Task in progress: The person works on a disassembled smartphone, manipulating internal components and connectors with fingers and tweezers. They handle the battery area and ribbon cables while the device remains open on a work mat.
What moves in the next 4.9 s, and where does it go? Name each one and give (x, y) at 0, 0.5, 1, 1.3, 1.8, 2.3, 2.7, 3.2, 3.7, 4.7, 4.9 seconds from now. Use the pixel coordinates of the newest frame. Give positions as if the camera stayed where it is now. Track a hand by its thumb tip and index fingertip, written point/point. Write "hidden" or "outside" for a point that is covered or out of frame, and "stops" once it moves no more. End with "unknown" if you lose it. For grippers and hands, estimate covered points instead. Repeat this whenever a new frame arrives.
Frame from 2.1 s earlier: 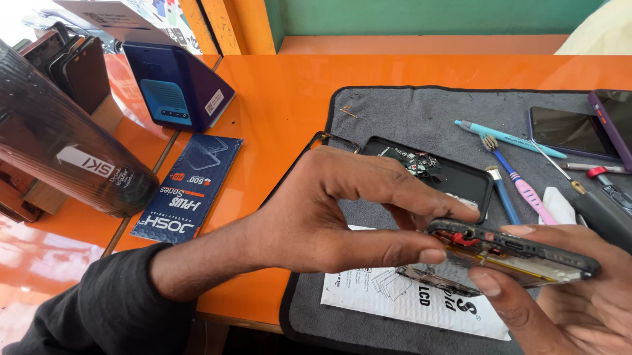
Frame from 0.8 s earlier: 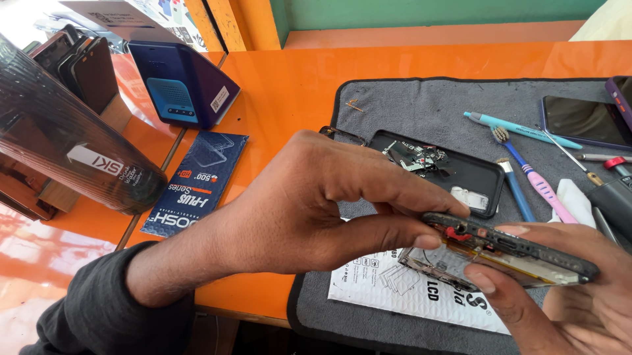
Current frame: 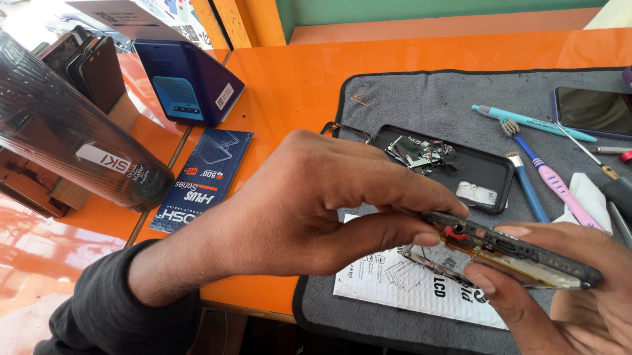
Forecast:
opened Vivo smartphone with exposed battery: (496, 254) (495, 252) (497, 254) (498, 251) (491, 251) (494, 253) (496, 253) (494, 251) (485, 232) (477, 236) (475, 236)
left hand: (421, 243)/(450, 208) (424, 244)/(447, 207) (425, 247)/(452, 212) (426, 244)/(454, 207) (418, 241)/(442, 211) (427, 242)/(437, 203) (425, 245)/(443, 204) (432, 235)/(449, 200) (424, 221)/(453, 167) (418, 213)/(447, 153) (415, 210)/(427, 180)
right hand: (479, 269)/(525, 230) (475, 267)/(521, 231) (481, 267)/(525, 229) (482, 263)/(525, 226) (473, 265)/(511, 230) (469, 266)/(510, 232) (470, 264)/(514, 228) (468, 264)/(515, 223) (471, 248)/(492, 207) (463, 265)/(502, 203) (462, 271)/(501, 207)

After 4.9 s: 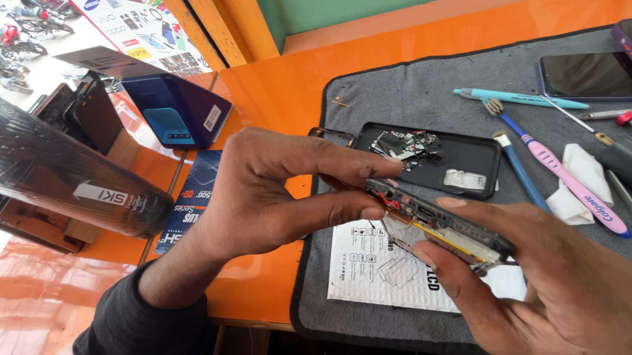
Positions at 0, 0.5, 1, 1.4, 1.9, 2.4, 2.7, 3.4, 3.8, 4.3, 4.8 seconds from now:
opened Vivo smartphone with exposed battery: (433, 229) (433, 238) (431, 241) (429, 239) (431, 238) (431, 240) (432, 237) (439, 234) (450, 233) (494, 246) (421, 308)
left hand: (370, 212)/(374, 182) (363, 219)/(377, 186) (359, 222)/(381, 189) (355, 222)/(374, 196) (357, 223)/(376, 196) (352, 226)/(371, 198) (354, 224)/(375, 197) (364, 217)/(381, 189) (378, 196)/(399, 157) (470, 295)/(465, 259) (401, 331)/(415, 310)
right hand: (435, 264)/(455, 198) (433, 259)/(450, 205) (429, 261)/(450, 208) (432, 261)/(446, 208) (430, 258)/(446, 206) (434, 262)/(445, 212) (433, 255)/(448, 208) (442, 249)/(459, 203) (465, 227)/(524, 101) (560, 228)/outside (591, 245)/(595, 211)

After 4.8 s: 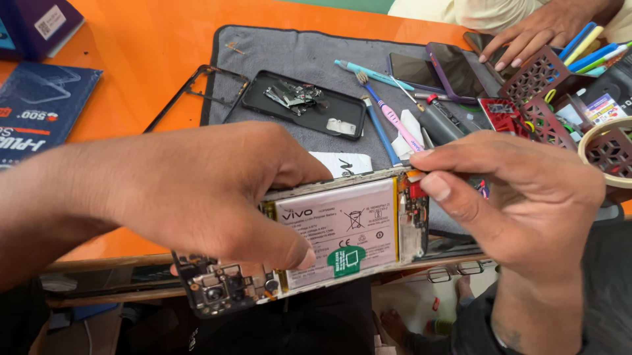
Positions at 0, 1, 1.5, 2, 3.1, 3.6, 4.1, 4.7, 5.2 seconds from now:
opened Vivo smartphone with exposed battery: (314, 239) (286, 261) (285, 247) (285, 252) (271, 262) (357, 150) (349, 129) (331, 127) (331, 127)
left hand: (298, 258)/(305, 246) (257, 263)/(340, 225) (253, 249)/(348, 198) (242, 243)/(363, 182) (239, 274)/(355, 212) (297, 153)/(346, 126) (280, 133)/(291, 123) (280, 116)/(293, 110) (280, 116)/(295, 108)
right hand: (436, 175)/(440, 150) (430, 193)/(406, 189) (432, 183)/(403, 164) (447, 220)/(408, 165) (426, 254)/(395, 206) (460, 136)/(425, 112) (425, 164)/(413, 124) (420, 170)/(408, 113) (423, 173)/(421, 96)

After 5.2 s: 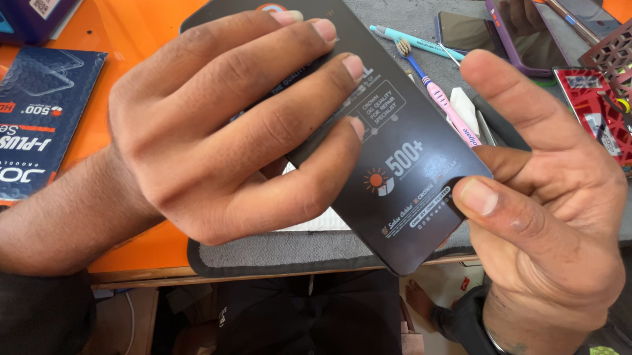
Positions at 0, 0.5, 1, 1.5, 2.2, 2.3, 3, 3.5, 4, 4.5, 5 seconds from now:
opened Vivo smartphone with exposed battery: (355, 130) (349, 128) (330, 134) (330, 140) (429, 135) (403, 129) (349, 164) (357, 163) (344, 177) (343, 183) (339, 190)
left hand: (288, 120)/(308, 113) (286, 115)/(325, 103) (310, 133)/(340, 107) (299, 132)/(333, 109) (317, 148)/(368, 99) (337, 176)/(392, 89) (400, 123)/(436, 72) (389, 131)/(389, 88) (381, 137)/(379, 106) (380, 135)/(372, 107) (370, 122)/(374, 103)
right hand: (478, 190)/(479, 79) (476, 187)/(487, 82) (420, 253)/(401, 211) (446, 272)/(414, 233) (508, 154)/(522, 111) (531, 133)/(530, 95) (464, 113)/(452, 95) (471, 96)/(455, 85) (467, 57)/(434, 66) (435, 87)/(436, 56) (437, 59)/(423, 41)

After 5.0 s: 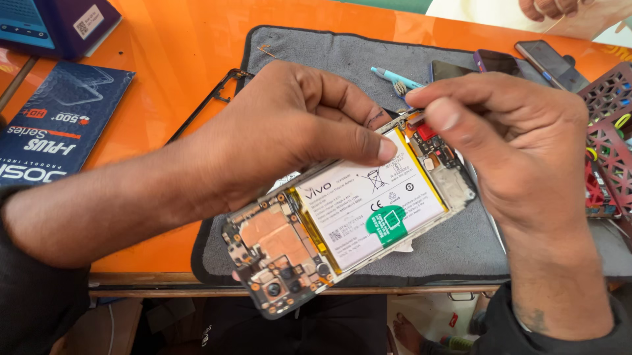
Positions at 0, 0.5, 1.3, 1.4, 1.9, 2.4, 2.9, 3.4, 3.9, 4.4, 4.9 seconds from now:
opened Vivo smartphone with exposed battery: (351, 209) (312, 246) (293, 254) (294, 252) (296, 253) (297, 254) (296, 255) (296, 257) (297, 257) (339, 196) (416, 104)
left hand: (383, 155)/(386, 139) (358, 184)/(375, 183) (350, 205)/(366, 210) (353, 199)/(368, 205) (352, 204)/(371, 207) (354, 205)/(373, 211) (355, 204)/(373, 211) (355, 210)/(369, 216) (353, 208)/(371, 212) (353, 128)/(360, 114) (375, 47)/(360, 19)
right hand: (438, 109)/(428, 93) (421, 201)/(419, 131) (416, 213)/(399, 173) (418, 204)/(400, 170) (421, 209)/(400, 169) (423, 206)/(405, 177) (421, 207)/(402, 179) (418, 208)/(400, 181) (432, 229)/(408, 186) (428, 162)/(443, 54) (407, 148)/(413, 104)

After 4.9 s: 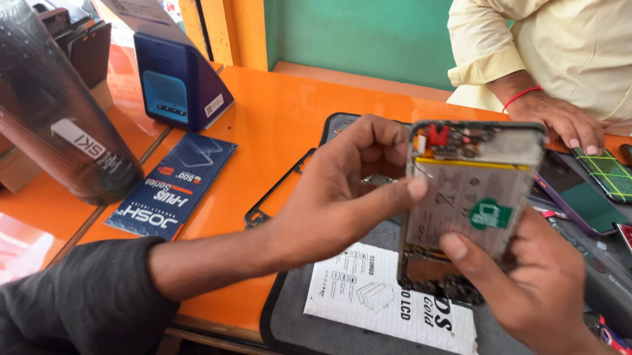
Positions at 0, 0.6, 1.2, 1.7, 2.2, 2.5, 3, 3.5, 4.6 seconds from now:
opened Vivo smartphone with exposed battery: (464, 212) (490, 244) (482, 259) (478, 255) (474, 252) (471, 250) (458, 249) (449, 237) (373, 237)
left hand: (426, 178)/(415, 149) (422, 195)/(437, 159) (414, 201)/(433, 169) (417, 198)/(434, 171) (416, 193)/(429, 166) (413, 192)/(427, 167) (408, 194)/(421, 169) (404, 182)/(412, 164) (289, 187)/(295, 184)
right hand: (458, 245)/(464, 204) (463, 274)/(474, 239) (452, 279)/(459, 249) (447, 283)/(451, 255) (444, 285)/(447, 257) (442, 285)/(444, 258) (440, 285)/(442, 262) (437, 278)/(439, 256) (484, 287)/(464, 256)

